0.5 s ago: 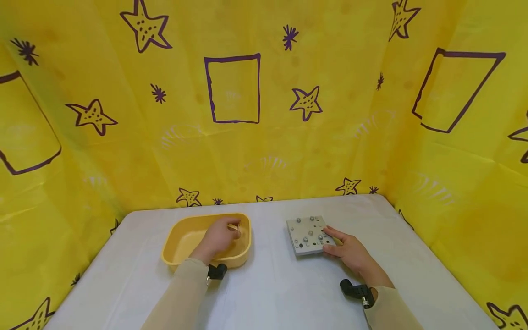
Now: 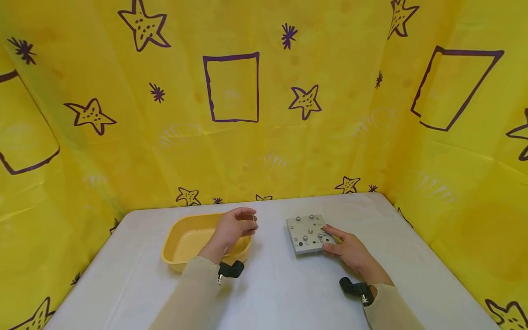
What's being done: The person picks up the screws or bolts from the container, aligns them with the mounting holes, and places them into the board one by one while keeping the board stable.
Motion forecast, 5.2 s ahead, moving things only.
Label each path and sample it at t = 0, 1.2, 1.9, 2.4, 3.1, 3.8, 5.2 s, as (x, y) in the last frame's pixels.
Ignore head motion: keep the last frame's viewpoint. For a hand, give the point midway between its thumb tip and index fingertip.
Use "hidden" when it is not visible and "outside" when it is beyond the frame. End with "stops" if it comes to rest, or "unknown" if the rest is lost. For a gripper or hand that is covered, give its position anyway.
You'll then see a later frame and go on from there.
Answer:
small metal screw: (254, 221) (303, 230) (312, 233) (312, 232) (313, 237) stops
left hand: (254, 220) (312, 233) (313, 236) (312, 235) (242, 225) (228, 233) (229, 230)

